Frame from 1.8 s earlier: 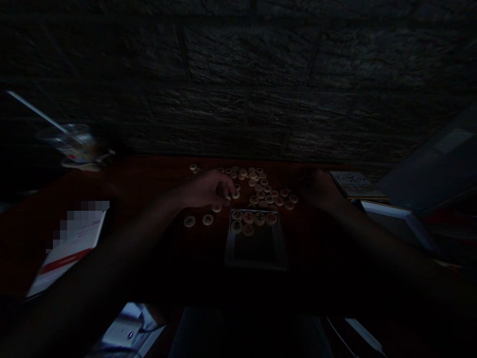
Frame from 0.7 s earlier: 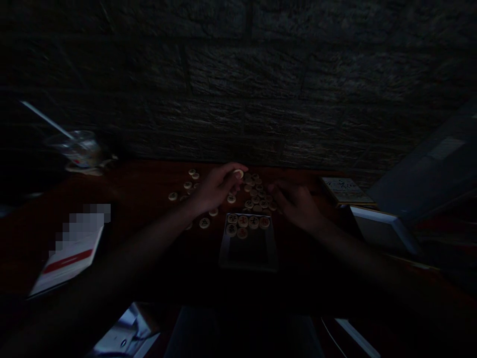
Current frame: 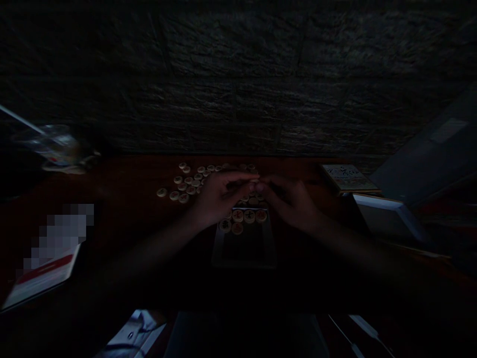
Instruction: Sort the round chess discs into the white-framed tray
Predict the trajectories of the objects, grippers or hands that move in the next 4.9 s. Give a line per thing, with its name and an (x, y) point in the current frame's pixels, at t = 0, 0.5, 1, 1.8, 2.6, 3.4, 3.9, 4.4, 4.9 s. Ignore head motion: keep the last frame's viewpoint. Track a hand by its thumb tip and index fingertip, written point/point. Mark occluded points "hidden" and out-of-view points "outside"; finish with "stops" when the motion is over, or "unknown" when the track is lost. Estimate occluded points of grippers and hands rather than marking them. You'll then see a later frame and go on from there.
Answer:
left hand: (257, 184)/(261, 177) (257, 186)/(262, 178) (258, 189)/(266, 179) (258, 191)/(265, 181) (259, 189)/(262, 178) (262, 199)/(266, 188) (260, 186)/(263, 181) (263, 192)/(265, 178) (258, 183)/(259, 173)
right hand: (257, 187)/(252, 189) (255, 187)/(254, 190) (256, 185)/(257, 195) (255, 186)/(256, 194) (254, 193)/(259, 183) (253, 188)/(262, 191) stops

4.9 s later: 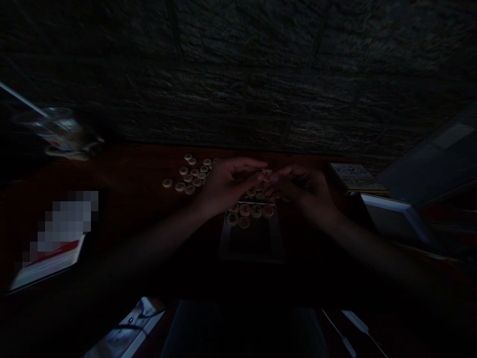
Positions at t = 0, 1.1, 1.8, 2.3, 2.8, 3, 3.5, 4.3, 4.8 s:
left hand: (270, 177)/(271, 168) (270, 180)/(275, 171) (272, 187)/(278, 169) (270, 190)/(281, 172) (272, 180)/(273, 172) (272, 179)/(274, 172) (272, 185)/(278, 173) (272, 180)/(272, 170) (271, 178)/(270, 172)
right hand: (270, 176)/(271, 183) (266, 183)/(272, 179) (270, 180)/(273, 180) (267, 184)/(272, 182) (269, 180)/(268, 184) (266, 186)/(270, 183) (266, 187)/(271, 183) (269, 182)/(268, 182) (266, 190)/(265, 178)

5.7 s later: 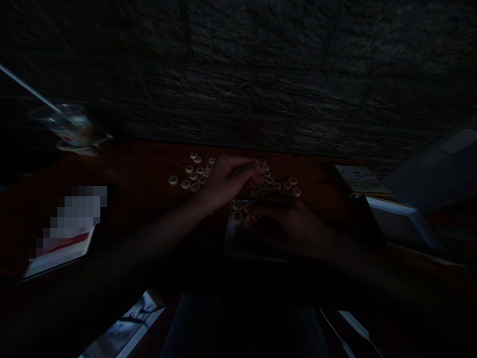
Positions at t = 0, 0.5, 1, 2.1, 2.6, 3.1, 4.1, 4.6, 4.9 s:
round wooden chess disc with dark character: hidden hidden hidden hidden hidden hidden hidden (223, 164) (219, 150)
left hand: (261, 165)/(265, 174) (261, 166)/(266, 176) (252, 161)/(256, 170) (216, 146)/(206, 162) (213, 145)/(206, 160) (197, 138)/(193, 152) (217, 157)/(220, 151) (225, 162)/(230, 161) (219, 149)/(223, 144)
right hand: (254, 226)/(251, 225) (253, 225)/(248, 224) (256, 218)/(253, 215) (294, 171)/(285, 169) (293, 172)/(285, 171) (287, 176)/(281, 175) (280, 182)/(269, 177) stops

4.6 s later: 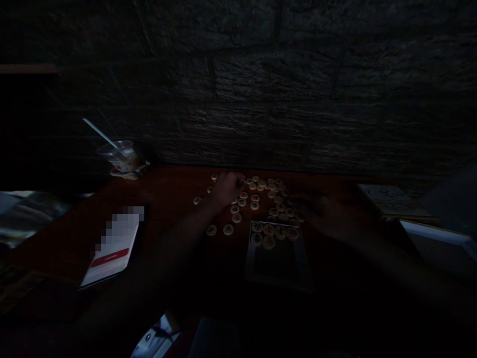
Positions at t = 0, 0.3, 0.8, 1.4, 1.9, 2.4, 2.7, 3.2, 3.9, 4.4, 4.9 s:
round wooden chess disc with dark character: (241, 184) (237, 172) (261, 166) (293, 194) (294, 196) (297, 200) (297, 197) (297, 196) (294, 195) (297, 198) (296, 194)
left hand: (243, 183)/(247, 181) (237, 171)/(241, 166) (264, 167)/(263, 157) (299, 201)/(299, 193) (296, 200)/(296, 188) (299, 205)/(299, 192) (298, 202)/(298, 190) (299, 204)/(299, 190) (299, 203)/(298, 189) (305, 206)/(304, 199) (300, 194)/(297, 187)
right hand: (297, 203)/(287, 197) (298, 202)/(289, 195) (305, 193)/(296, 189) (295, 198)/(291, 200) (296, 196)/(292, 197) (296, 195)/(295, 200) (297, 195)/(295, 197) (295, 200)/(294, 197) (297, 199)/(295, 193) (295, 199)/(298, 201) (295, 200)/(293, 193)

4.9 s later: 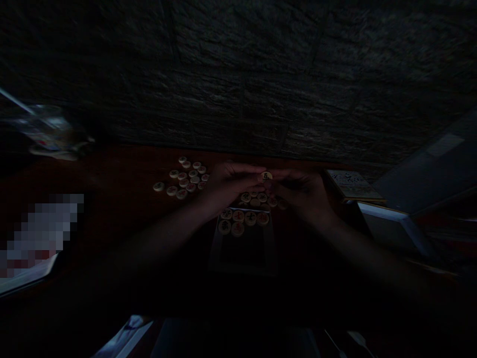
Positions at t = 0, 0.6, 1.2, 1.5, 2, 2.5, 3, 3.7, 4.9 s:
left hand: (271, 177)/(269, 170) (271, 179)/(269, 168) (272, 178)/(269, 168) (271, 180)/(269, 168) (271, 180)/(266, 172) (273, 190)/(272, 177) (271, 182)/(270, 168) (275, 189)/(275, 174) (270, 178)/(267, 171)

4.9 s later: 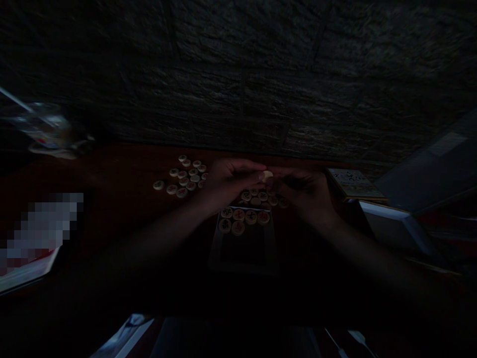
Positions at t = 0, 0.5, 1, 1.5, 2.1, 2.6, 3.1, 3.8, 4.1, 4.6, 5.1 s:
round wooden chess disc with dark character: (267, 176) (267, 174) (268, 176) (267, 180) (251, 231) stops
round wooden chess disc with dark character: hidden hidden hidden hidden hidden hidden (225, 182) (229, 179) (230, 178) (239, 175) (251, 175)
left hand: (271, 176)/(268, 169) (273, 182)/(270, 170) (273, 175)/(272, 172) (266, 173)/(268, 170) (252, 165)/(258, 175) (250, 163)/(255, 173) (213, 135)/(222, 143) (235, 171)/(247, 168) (237, 171)/(243, 173) (242, 178)/(248, 177) (255, 182)/(259, 170)
right hand: (266, 181)/(266, 172) (269, 178)/(267, 173) (267, 185)/(265, 174) (270, 188)/(265, 175) (261, 238)/(250, 240) (261, 236)/(252, 244) (257, 228)/(253, 232) (273, 185)/(265, 186) (270, 186)/(264, 187) (270, 187)/(263, 188) (275, 181)/(268, 182)

